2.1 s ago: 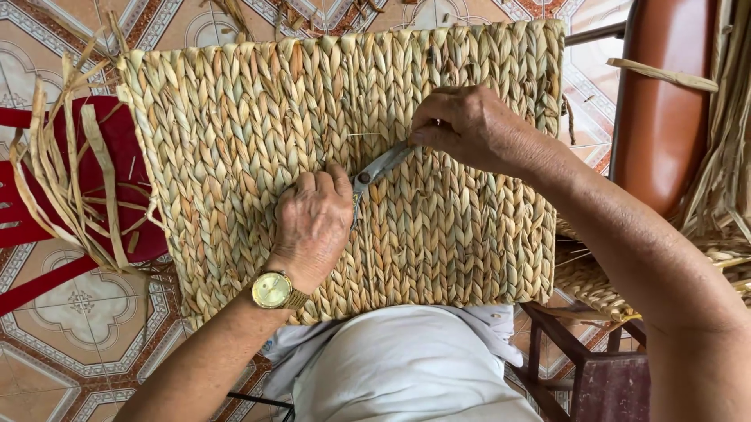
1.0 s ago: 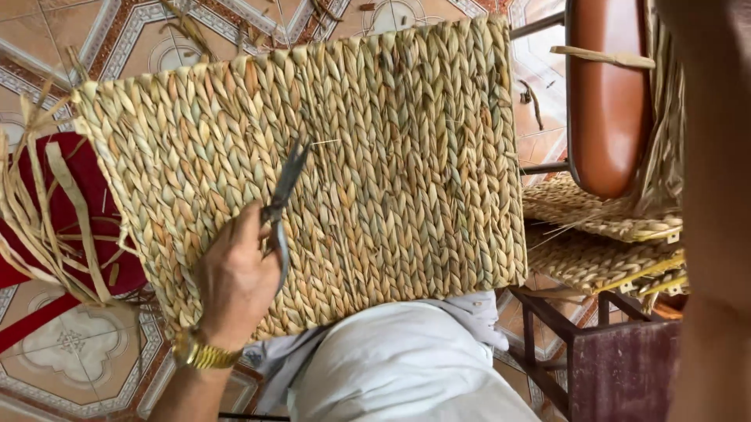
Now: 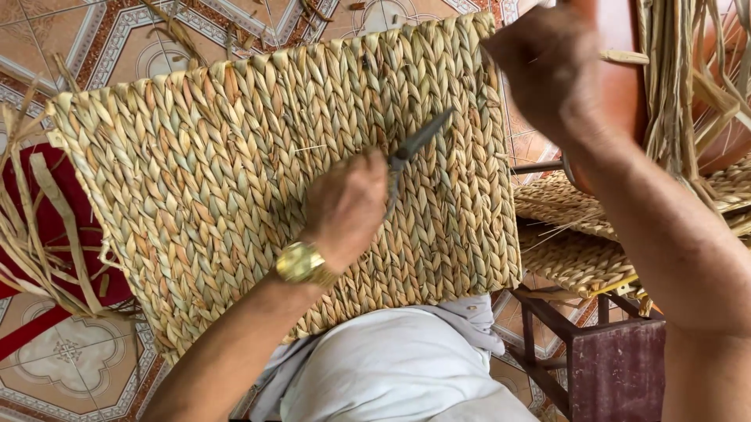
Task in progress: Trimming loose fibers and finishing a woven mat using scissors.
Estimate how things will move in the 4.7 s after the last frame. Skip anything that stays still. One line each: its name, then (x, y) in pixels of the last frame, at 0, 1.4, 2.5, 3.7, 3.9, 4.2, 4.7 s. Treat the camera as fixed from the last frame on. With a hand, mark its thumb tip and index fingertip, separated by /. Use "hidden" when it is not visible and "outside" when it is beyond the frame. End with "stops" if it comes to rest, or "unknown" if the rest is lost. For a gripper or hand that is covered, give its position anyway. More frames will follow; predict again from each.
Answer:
metal scissors: (397, 162) (335, 220) (330, 214) (323, 252) (335, 244) (342, 242) (320, 237)
left hand: (365, 169)/(363, 159) (314, 239)/(310, 222) (302, 244)/(301, 213) (290, 275)/(288, 246) (301, 261)/(300, 237) (315, 258)/(311, 244) (294, 255)/(288, 233)
right hand: (482, 62)/(496, 82) (431, 113)/(426, 91) (429, 110)/(435, 82) (381, 193)/(378, 184) (381, 192)/(385, 189) (397, 175)/(397, 177) (383, 178)/(392, 179)

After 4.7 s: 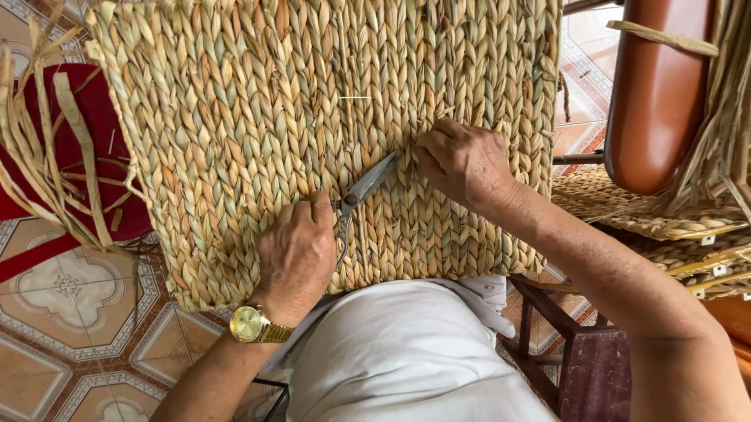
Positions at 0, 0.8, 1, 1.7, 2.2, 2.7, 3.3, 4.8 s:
metal scissors: (350, 200) (375, 174) (367, 174) (357, 118) (405, 52) (320, 43) (346, 76) (314, 162)
left hand: (320, 216)/(317, 192) (334, 192)/(338, 158) (336, 185)/(330, 165) (323, 143)/(318, 110) (368, 79)/(360, 41) (304, 75)/(302, 53) (313, 117)/(309, 83) (286, 191)/(283, 159)
right hand: (423, 146)/(432, 148) (427, 144)/(438, 148) (450, 112)/(456, 116) (457, 4)/(457, 16) outside outside outside (414, 54)/(413, 38)

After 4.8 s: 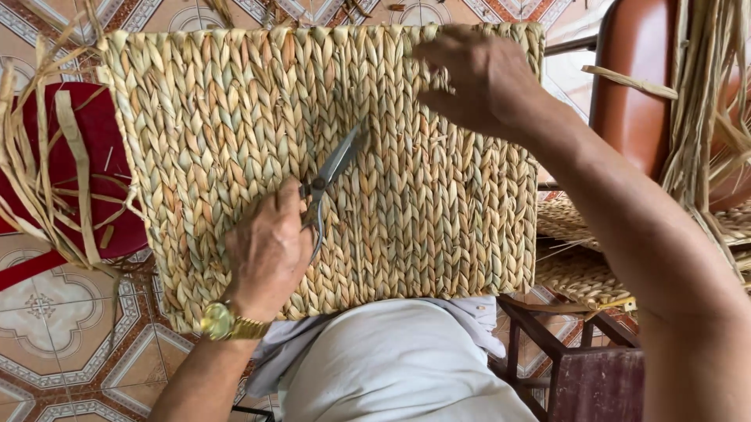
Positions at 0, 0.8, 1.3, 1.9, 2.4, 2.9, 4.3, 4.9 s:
metal scissors: (318, 185) (320, 222) (324, 297) (349, 280) (321, 281) (263, 274) (313, 231) (262, 225)
left hand: (290, 212)/(289, 182) (295, 260)/(289, 216) (295, 322)/(295, 287) (315, 296)/(315, 272) (294, 303)/(301, 286) (247, 310)/(227, 270) (283, 251)/(273, 225) (245, 263)/(233, 231)
right hand: (414, 89)/(414, 75) (487, 181)/(489, 179) (392, 234)/(394, 234) (393, 238)/(400, 232) (429, 174)/(424, 176) (367, 201)/(371, 196) (358, 181)/(364, 185) (345, 126)/(345, 113)

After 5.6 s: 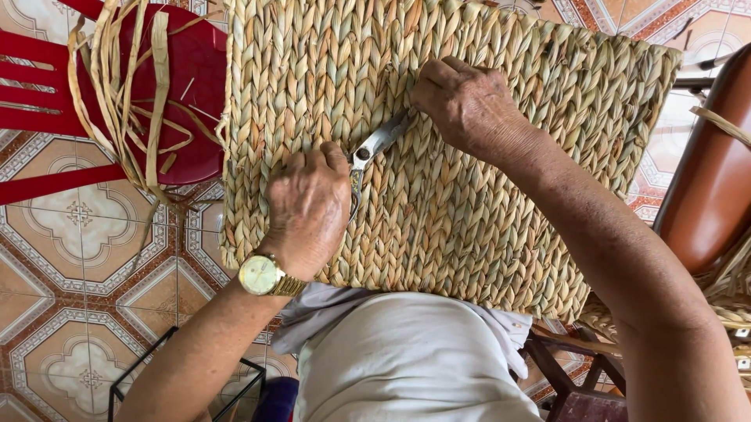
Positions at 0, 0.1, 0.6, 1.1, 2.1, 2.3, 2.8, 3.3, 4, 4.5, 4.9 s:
metal scissors: (363, 154) (362, 158) (371, 149) (379, 129) (297, 130) (330, 92) (368, 40) (282, 77) (172, 123) (156, 237) (202, 278)
left hand: (325, 175)/(322, 149) (326, 178)/(321, 148) (334, 163)/(329, 143) (339, 148)/(334, 114) (280, 159)/(265, 127) (293, 128)/(292, 99) (324, 66)/(327, 67) unknown
right hand: (430, 92)/(422, 96) (429, 93)/(421, 96) (435, 84)/(429, 90) (429, 71)/(433, 80) outside/(433, 3) outside outside outside outside (307, 65)/(295, 24) (288, 159)/(284, 156)

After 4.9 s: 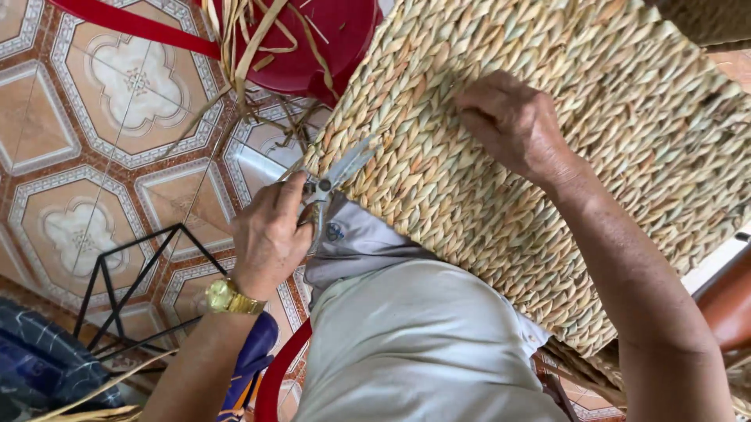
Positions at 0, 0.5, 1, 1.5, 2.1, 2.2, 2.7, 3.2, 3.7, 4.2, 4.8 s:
metal scissors: (324, 185) (293, 190) (317, 211) (382, 227) (442, 230) (449, 229) (466, 235) (459, 232) (478, 229) (481, 228) (457, 207)
left hand: (303, 209)/(300, 169) (282, 201)/(268, 183) (319, 226)/(308, 204) (358, 233)/(364, 206) (412, 230)/(421, 203) (412, 226)/(427, 202) (427, 233)/(439, 210) (424, 229)/(431, 208) (437, 232)/(451, 205) (442, 228)/(449, 205) (423, 209)/(425, 188)
right hand: (462, 108)/(459, 103) (392, 165)/(388, 150) (520, 142)/(523, 119) (525, 233)/(530, 222) (530, 215)/(531, 210) (529, 216)/(528, 213) (533, 225)/(535, 225) (562, 208)/(562, 198) (552, 212)/(553, 209) (550, 218)/(552, 221) (535, 179)/(534, 180)

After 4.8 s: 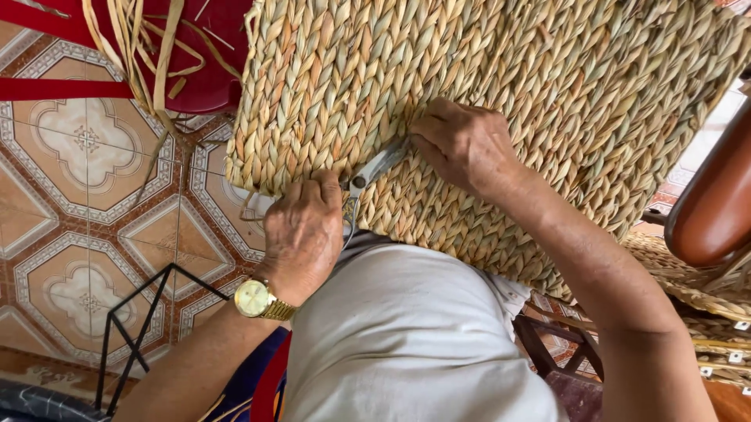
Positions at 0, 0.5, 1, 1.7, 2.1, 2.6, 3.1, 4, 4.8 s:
woven straw mat: (469, 108) (469, 108) (469, 108) (469, 108) (469, 108) (558, 9) (551, 47) (460, 131) (458, 118)
metal scissors: (358, 182) (364, 181) (345, 187) (440, 80) (414, 79) outside outside (232, 87) (203, 75)
left hand: (326, 195)/(320, 174) (330, 200)/(325, 171) (323, 204)/(322, 173) (400, 87)/(396, 63) (384, 93)/(387, 73) outside outside (268, 114)/(240, 91) (234, 96)/(198, 74)
right hand: (418, 131)/(419, 132) (417, 136)/(421, 137) (512, 69)/(509, 85) (523, 19)/(526, 36) outside/(675, 4) outside outside (595, 199)/(665, 181) (515, 51)/outside

